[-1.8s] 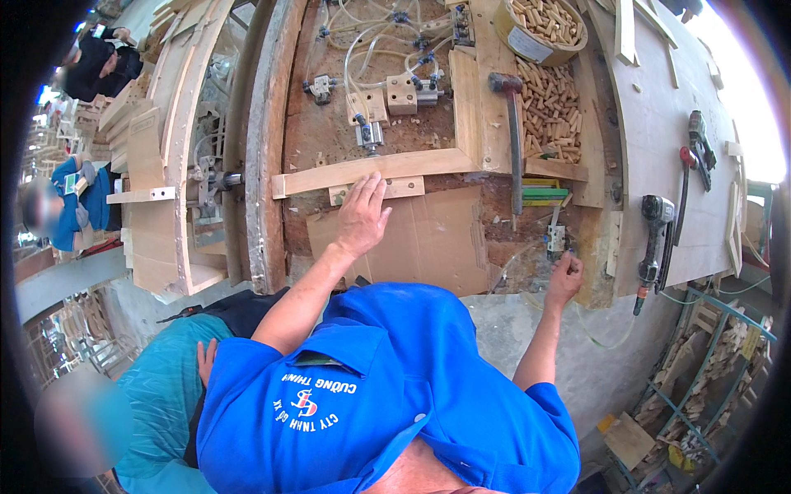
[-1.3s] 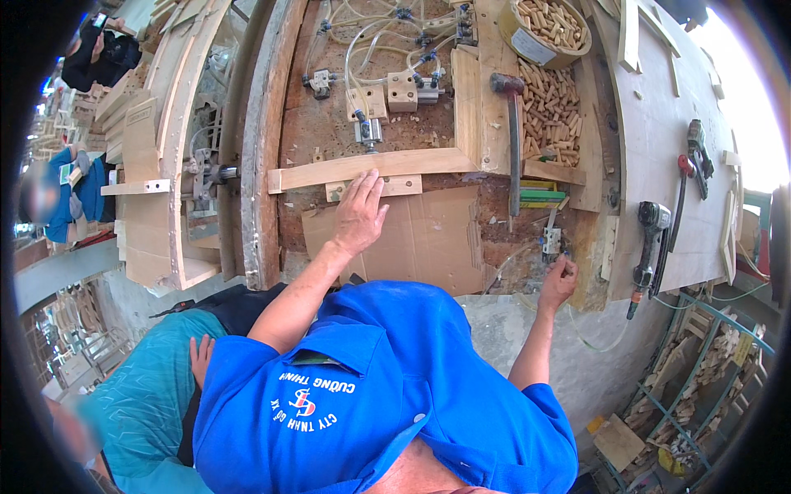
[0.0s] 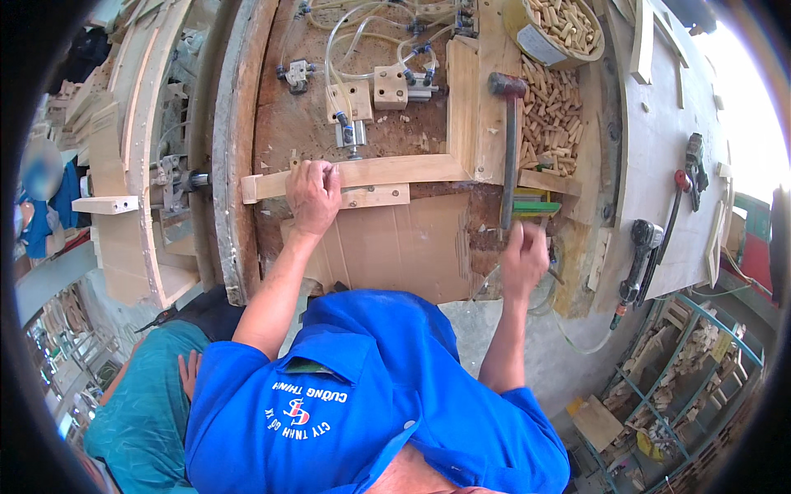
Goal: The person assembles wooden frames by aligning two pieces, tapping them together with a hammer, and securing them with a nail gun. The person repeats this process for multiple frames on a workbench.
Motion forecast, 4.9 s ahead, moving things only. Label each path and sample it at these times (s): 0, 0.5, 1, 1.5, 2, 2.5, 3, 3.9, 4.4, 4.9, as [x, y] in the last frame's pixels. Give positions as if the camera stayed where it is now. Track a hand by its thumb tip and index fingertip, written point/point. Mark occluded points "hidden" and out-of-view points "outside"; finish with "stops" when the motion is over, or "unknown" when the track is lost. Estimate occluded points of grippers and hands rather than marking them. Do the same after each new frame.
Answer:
red-headed hammer: [512, 133] [525, 136] [519, 144] [527, 200] [644, 188] [553, 196] [532, 92] [499, 102] [454, 182] [496, 170]
right hand: [520, 227]/[525, 229] [518, 154]/[520, 158] [509, 164]/[515, 153] [514, 219]/[515, 204] [608, 208]/[553, 181] [527, 194]/[514, 191] [515, 83]/[502, 104] [508, 116]/[500, 143] [460, 202]/[458, 219] [497, 189]/[489, 207]

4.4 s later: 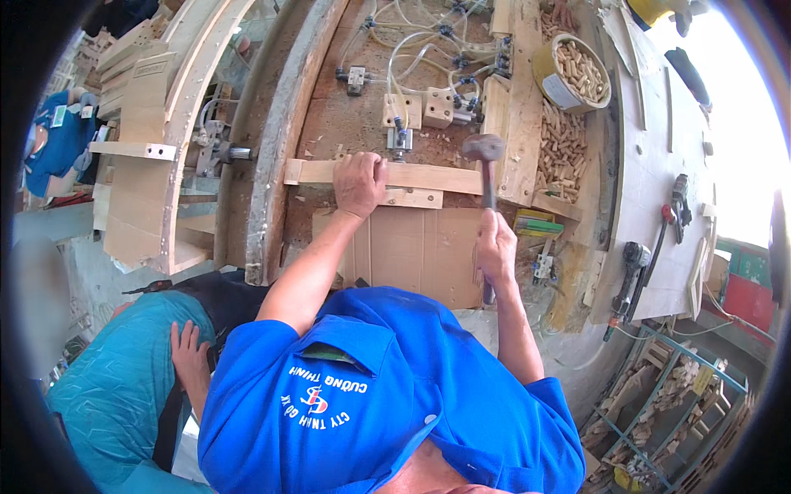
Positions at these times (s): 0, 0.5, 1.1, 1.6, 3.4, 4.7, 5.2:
red-headed hammer: [488, 195] [521, 192] [542, 145] stops
black pneumatic nail gun: [632, 274] [632, 274] [632, 274] [632, 274] [522, 219] [533, 228] [656, 292]
left hand: [390, 163]/[382, 162] [390, 161]/[382, 162] [385, 164]/[378, 164] [382, 177]/[378, 173] [501, 223]/[492, 223] [512, 232]/[505, 234] [372, 87]/[360, 81]
right hand: [491, 213]/[484, 230] [519, 208]/[510, 224] [532, 158]/[543, 151] [564, 285]/[581, 284] [524, 197]/[512, 206] [543, 213]/[534, 220] [649, 288]/[658, 293]

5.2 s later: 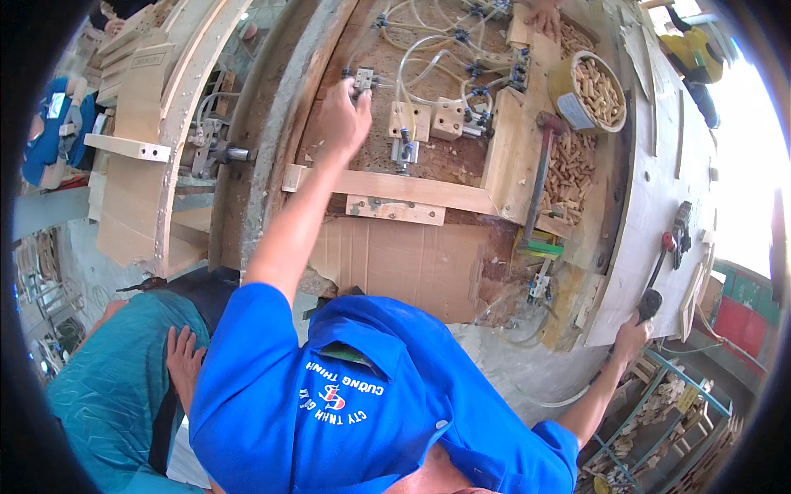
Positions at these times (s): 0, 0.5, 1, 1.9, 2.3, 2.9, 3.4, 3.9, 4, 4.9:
L-shaped wooden frame: [442, 194] [442, 194] [442, 194] [442, 190] [445, 191] [456, 194] [570, 220] [658, 217] [663, 208] [634, 190]
black pneumatic nail gun: [645, 311] [627, 304] [624, 315] stops
left hand: [373, 93]/[361, 84] [363, 75]/[359, 74] [363, 109]/[354, 110] [370, 163]/[355, 166] [377, 159]/[358, 165] [383, 150]/[360, 161] [451, 166]/[438, 187] [533, 260]/[520, 235] [531, 270]/[523, 250] [538, 358]/[627, 344]
right hand: [638, 308]/[647, 313] [623, 308]/[640, 306] [544, 302]/[545, 301] [542, 306]/[544, 302] [542, 305]/[544, 300] [541, 307]/[543, 304] [529, 260]/[538, 244] [644, 275]/[621, 234] [648, 273]/[626, 233] [623, 282]/[599, 255]

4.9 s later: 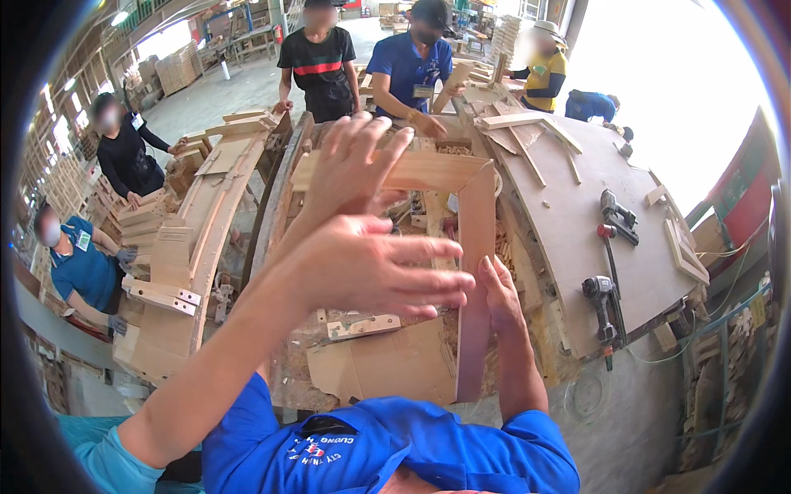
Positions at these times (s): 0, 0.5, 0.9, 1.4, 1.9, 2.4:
L-shaped wooden frame: [476, 210] [484, 225] [535, 255] [470, 448] [429, 482] [422, 469]
left hand: [403, 303]/[442, 257] [394, 205]/[397, 168] [448, 229]/[454, 194] [420, 442]/[445, 409] [397, 475]/[413, 473] [388, 459]/[410, 458]
right hand: [484, 256]/[463, 258] [496, 278]/[478, 270] [538, 317]/[519, 307] [455, 478]/[453, 464] outside/[420, 492] outside/[424, 483]

